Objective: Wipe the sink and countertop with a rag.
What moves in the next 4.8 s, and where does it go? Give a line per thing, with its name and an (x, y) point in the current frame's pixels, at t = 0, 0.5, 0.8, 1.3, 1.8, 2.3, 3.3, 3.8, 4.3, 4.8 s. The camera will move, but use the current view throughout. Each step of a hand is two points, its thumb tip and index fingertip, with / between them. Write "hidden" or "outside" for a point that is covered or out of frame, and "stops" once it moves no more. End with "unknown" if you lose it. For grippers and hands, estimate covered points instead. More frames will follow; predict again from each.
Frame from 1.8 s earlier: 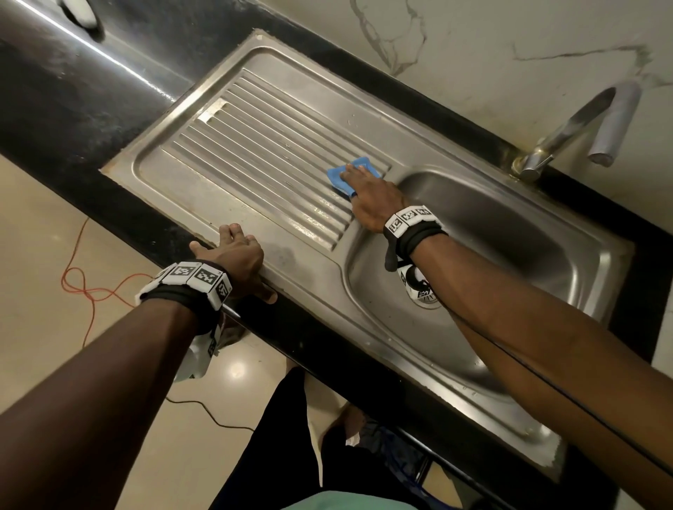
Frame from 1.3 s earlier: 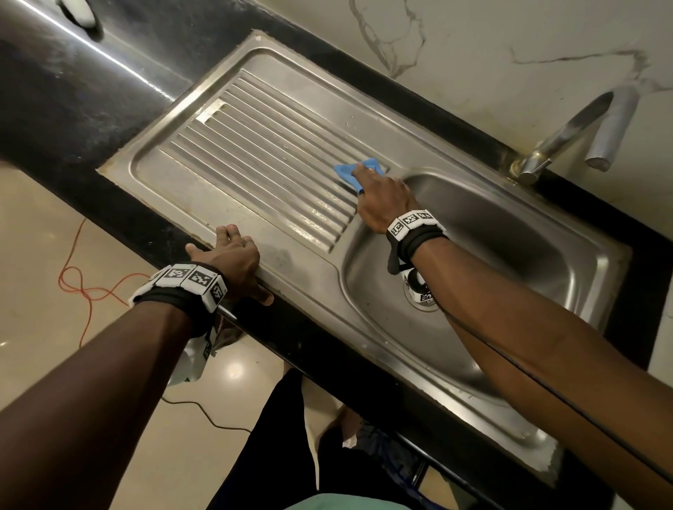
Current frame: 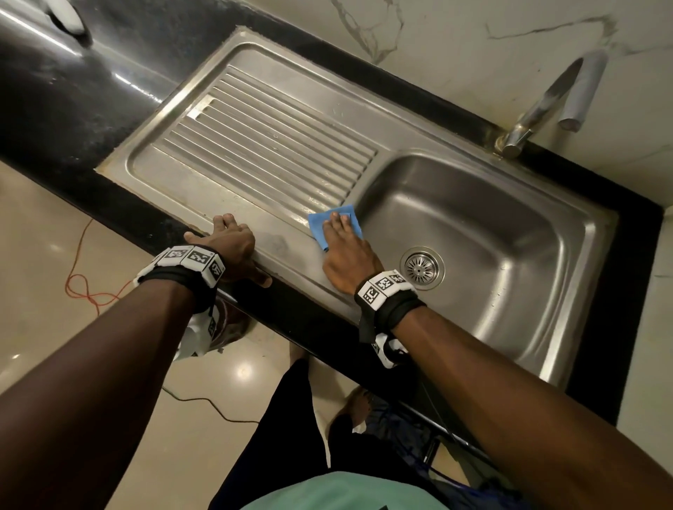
blue cleaning rag: (334, 226) (325, 246) (310, 243) (292, 235) (293, 269) (279, 278) (273, 308) (282, 321) (297, 315) (310, 328)
left hand: (265, 287)/(236, 237) (267, 290)/(237, 245) (267, 285)/(238, 240) (276, 289)/(257, 248) (254, 263)/(243, 241) (244, 260)/(251, 234) (239, 276)/(260, 250) (246, 294)/(262, 248) (252, 318)/(263, 250) (275, 333)/(299, 268)
right hand: (332, 252)/(330, 217) (327, 274)/(318, 239) (311, 271)/(296, 237) (287, 263)/(270, 234) (276, 300)/(272, 256) (268, 312)/(261, 269) (256, 348)/(253, 302) (268, 364)/(266, 317) (277, 350)/(282, 306) (287, 363)/(293, 318)

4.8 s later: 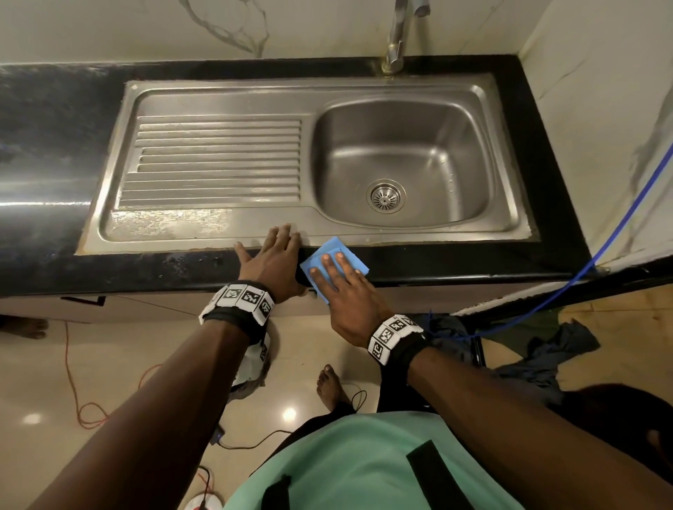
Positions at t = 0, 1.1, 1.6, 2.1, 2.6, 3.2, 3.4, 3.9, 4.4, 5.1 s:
blue cleaning rag: (333, 265) (330, 224) (344, 230) (369, 232) (380, 228) (380, 227) (396, 227) (445, 226) (432, 227) (388, 234)
left hand: (309, 288)/(297, 231) (310, 291)/(297, 222) (310, 293)/(306, 236) (312, 294)/(309, 237) (312, 296)/(307, 238) stops
right hand: (332, 301)/(316, 265) (326, 253)/(315, 225) (347, 258)/(335, 230) (362, 260)/(354, 240) (386, 249)/(369, 233) (399, 245)/(383, 233) (411, 243)/(391, 227) (452, 248)/(441, 230) (439, 246)/(423, 227) (396, 256)/(382, 232)

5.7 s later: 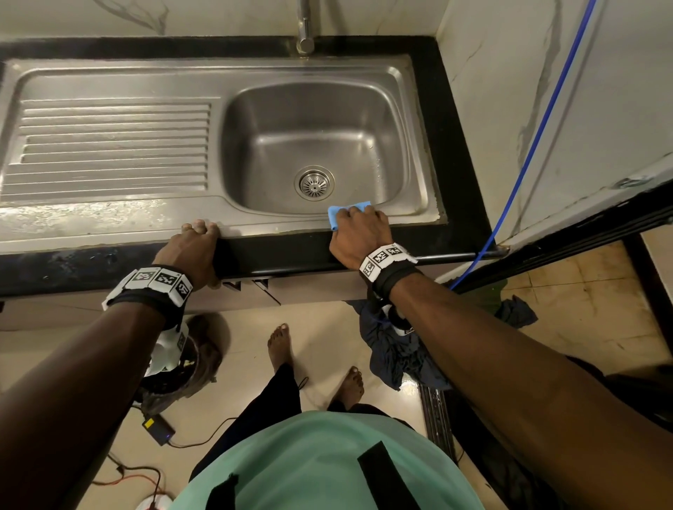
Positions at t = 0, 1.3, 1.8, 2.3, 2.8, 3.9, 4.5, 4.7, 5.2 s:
blue cleaning rag: (348, 215) (329, 233) (250, 241) (254, 260) (290, 246) (340, 223) (333, 218) (332, 219) (387, 212)
left hand: (215, 290)/(211, 234) (262, 281)/(252, 233) (244, 283)/(215, 216) (240, 286)/(216, 222) (268, 279)/(248, 218) (287, 280)/(280, 242) (288, 278)/(284, 236) (288, 278)/(283, 237) (288, 280)/(283, 242)
right hand: (340, 236)/(347, 221) (316, 264)/(313, 229) (246, 276)/(230, 243) (268, 294)/(240, 265) (293, 279)/(277, 246) (329, 248)/(326, 223) (327, 248)/(322, 224) (333, 244)/(323, 219) (391, 237)/(383, 211)

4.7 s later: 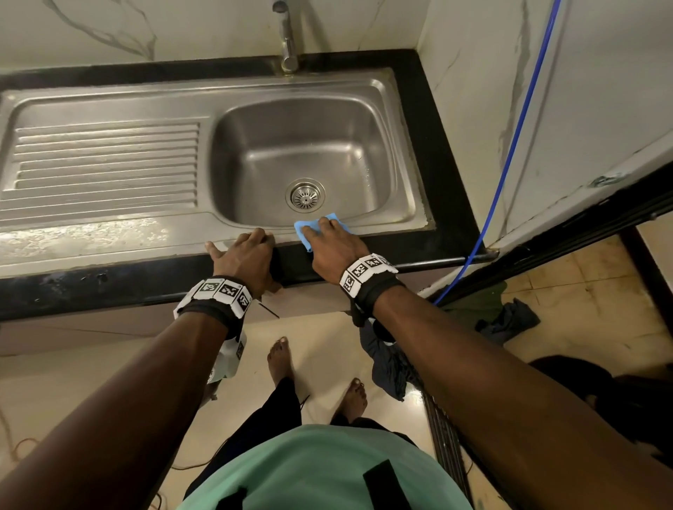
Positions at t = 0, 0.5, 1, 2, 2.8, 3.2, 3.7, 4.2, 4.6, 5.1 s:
blue cleaning rag: (320, 229) (374, 220) (401, 199) (351, 238) (388, 259) (411, 254) (426, 249) (447, 222) (453, 223) (411, 246)
left hand: (278, 290)/(272, 250) (278, 293)/(272, 255) (279, 293)/(272, 253) (279, 292)/(271, 252) (333, 288)/(325, 235) (333, 285)/(324, 245) (332, 285)/(325, 244) (331, 285)/(324, 245) (333, 285)/(326, 241) (334, 284)/(326, 238)
right hand: (321, 254)/(311, 230) (379, 245)/(371, 220) (397, 224)/(391, 199) (349, 268)/(340, 236) (383, 294)/(382, 258) (407, 290)/(405, 249) (418, 283)/(420, 243) (429, 253)/(440, 214) (435, 254)/(444, 219) (405, 276)/(403, 240)

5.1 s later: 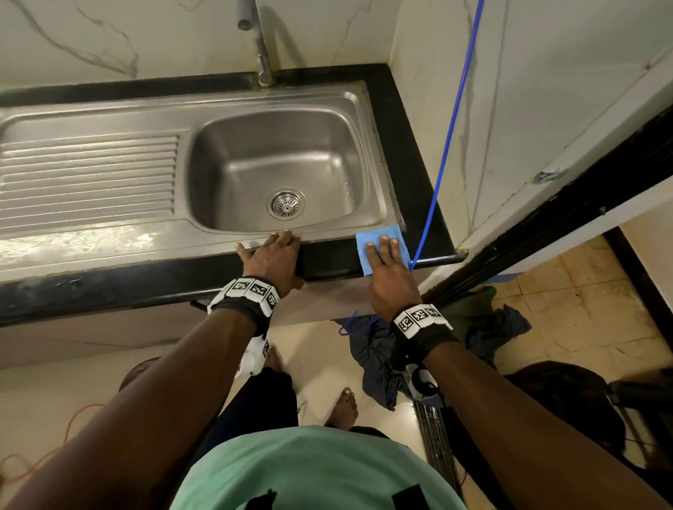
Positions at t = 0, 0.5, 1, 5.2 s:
blue cleaning rag: (382, 248) (273, 229) (205, 217) hidden
left hand: (305, 286)/(299, 242) (237, 229)/(234, 213) (179, 207)/(178, 187) (192, 213)/(183, 175)
right hand: (376, 277)/(374, 242) (273, 245)/(260, 226) (209, 221)/(207, 227) unknown

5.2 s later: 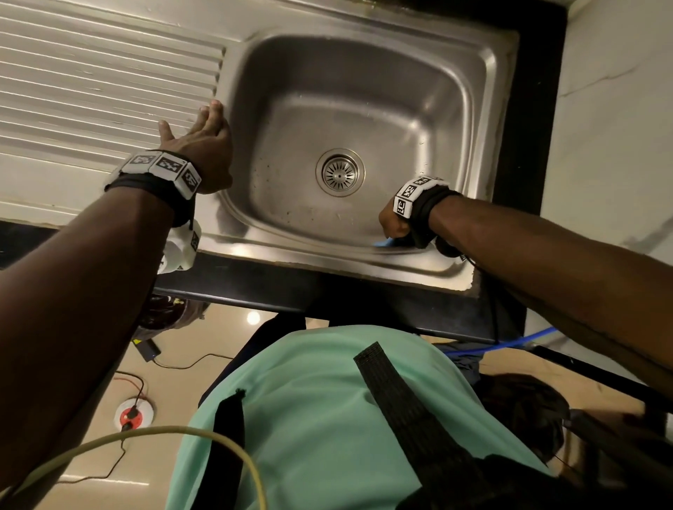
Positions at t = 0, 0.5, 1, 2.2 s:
blue cleaning rag: hidden hidden (319, 230) (247, 103)

